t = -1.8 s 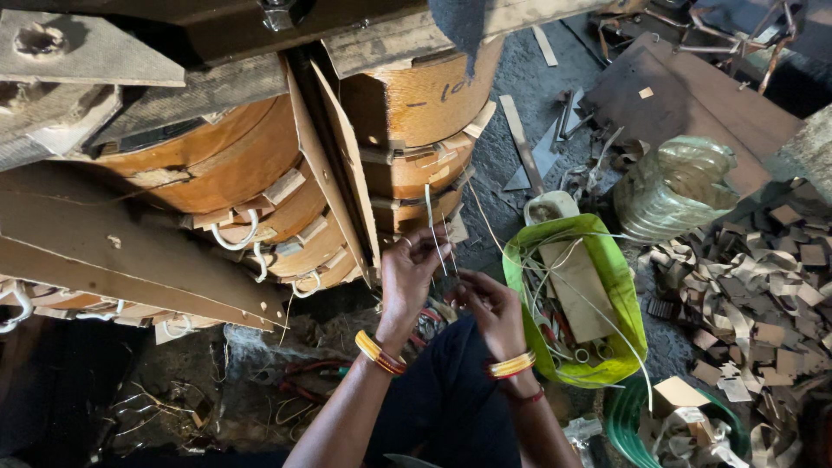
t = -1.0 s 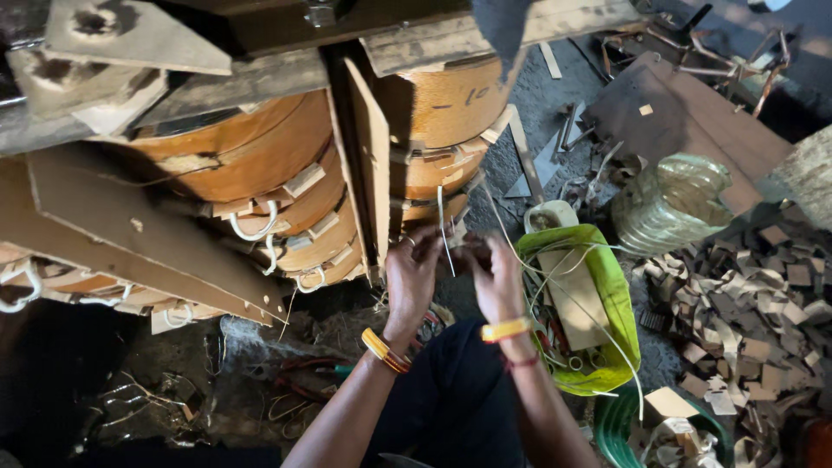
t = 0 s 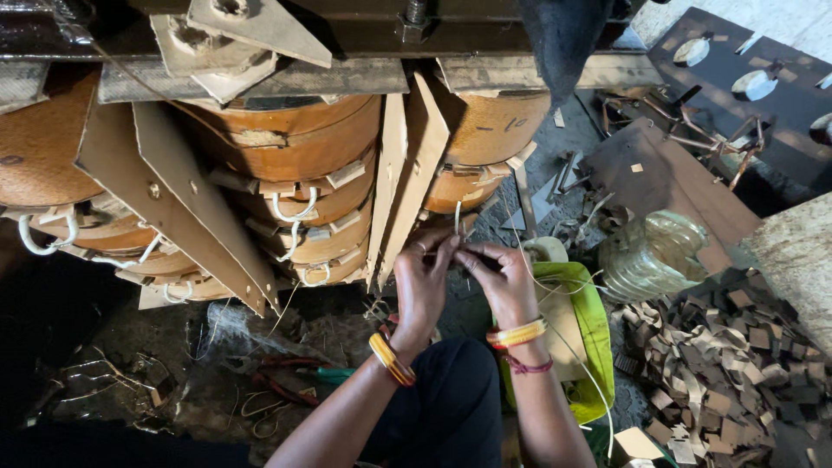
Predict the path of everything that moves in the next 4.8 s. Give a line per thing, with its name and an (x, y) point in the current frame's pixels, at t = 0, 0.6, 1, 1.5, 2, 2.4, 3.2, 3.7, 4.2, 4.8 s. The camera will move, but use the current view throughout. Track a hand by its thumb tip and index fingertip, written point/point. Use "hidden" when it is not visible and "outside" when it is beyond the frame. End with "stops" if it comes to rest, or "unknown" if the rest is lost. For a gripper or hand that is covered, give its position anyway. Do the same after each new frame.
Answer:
left hand: (452, 239)/(454, 235) (458, 224)/(458, 216) (455, 264)/(459, 250) (456, 237)/(453, 226) (461, 236)/(456, 225) (455, 233)/(453, 217) (445, 235)/(451, 221) (450, 233)/(452, 224) stops
right hand: (461, 258)/(458, 249) (470, 234)/(464, 230) (471, 234)/(465, 223) (468, 237)/(462, 224) (479, 228)/(469, 220) (472, 234)/(467, 223) (466, 236)/(465, 226) (471, 230)/(470, 233) (473, 231)/(474, 222) (483, 232)/(481, 232)

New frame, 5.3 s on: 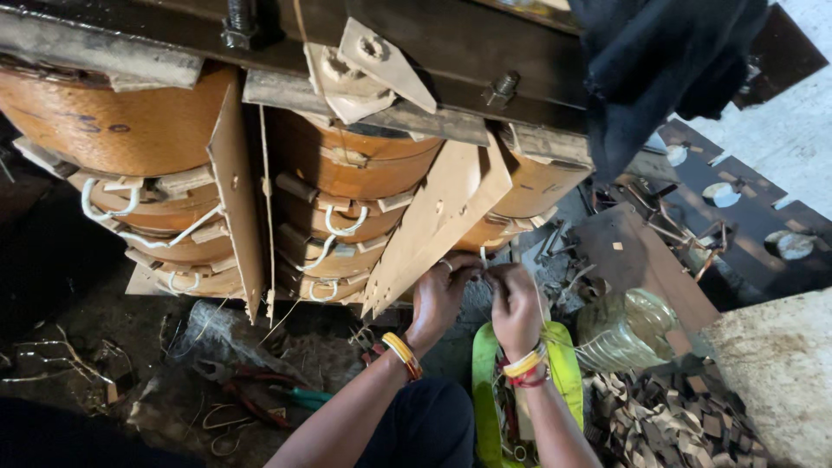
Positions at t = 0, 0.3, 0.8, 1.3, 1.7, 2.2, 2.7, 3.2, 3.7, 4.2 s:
right hand: (493, 278)/(489, 276) (504, 274)/(506, 278) (498, 287)/(491, 272) (496, 287)/(493, 274) (510, 279)/(512, 276) (496, 278)/(492, 276) (500, 287)/(496, 278) (507, 292)/(502, 276) (501, 281)/(503, 278) (492, 282)/(484, 281)

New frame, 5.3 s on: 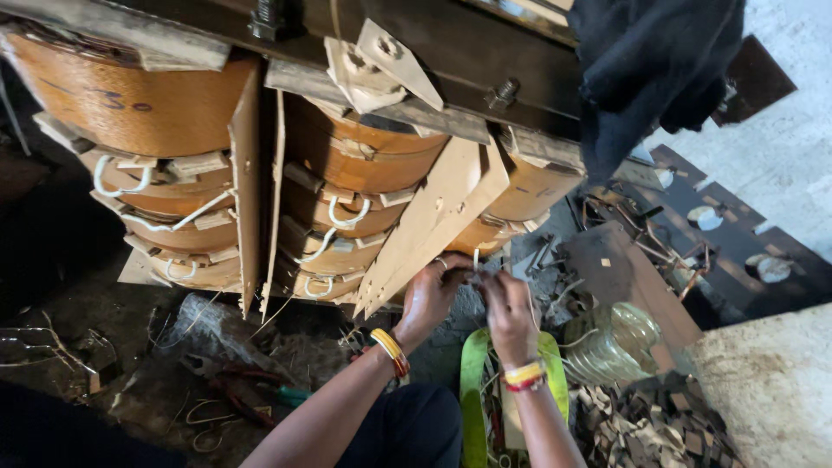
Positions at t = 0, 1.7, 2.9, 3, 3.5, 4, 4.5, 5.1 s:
white-sleeved coil lead wire: (474, 266) (492, 273) (504, 267) (502, 267) (504, 266) (501, 264) (490, 263) (527, 270)
green-handled wire cutters: (291, 394) (291, 394) (417, 371) (470, 354) (520, 310) (517, 311) (460, 363) (433, 365)
left hand: (463, 275)/(471, 267) (487, 284)/(484, 269) (505, 281)/(502, 273) (505, 279)/(501, 272) (505, 277)/(503, 269) (498, 278)/(497, 267) (492, 280)/(492, 263) (515, 278)/(515, 255)
right hand: (492, 291)/(488, 278) (380, 373)/(372, 367) (378, 374)/(378, 370) (428, 354)/(425, 351) (481, 313)/(487, 308) (477, 308)/(478, 309) (433, 351)/(423, 351) (394, 361)/(395, 357)

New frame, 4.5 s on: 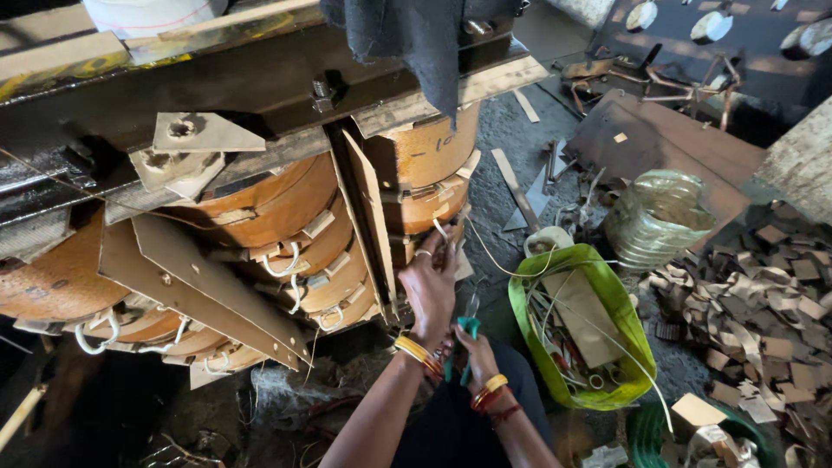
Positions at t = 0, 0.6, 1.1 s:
green-handled wire cutters: (467, 333) (450, 340) hidden
left hand: (453, 246)/(444, 230) (450, 244)/(435, 226) (453, 231)/(463, 226)
right hand: (456, 326)/(449, 330) (434, 350)/(434, 346) (410, 401)/(407, 388)

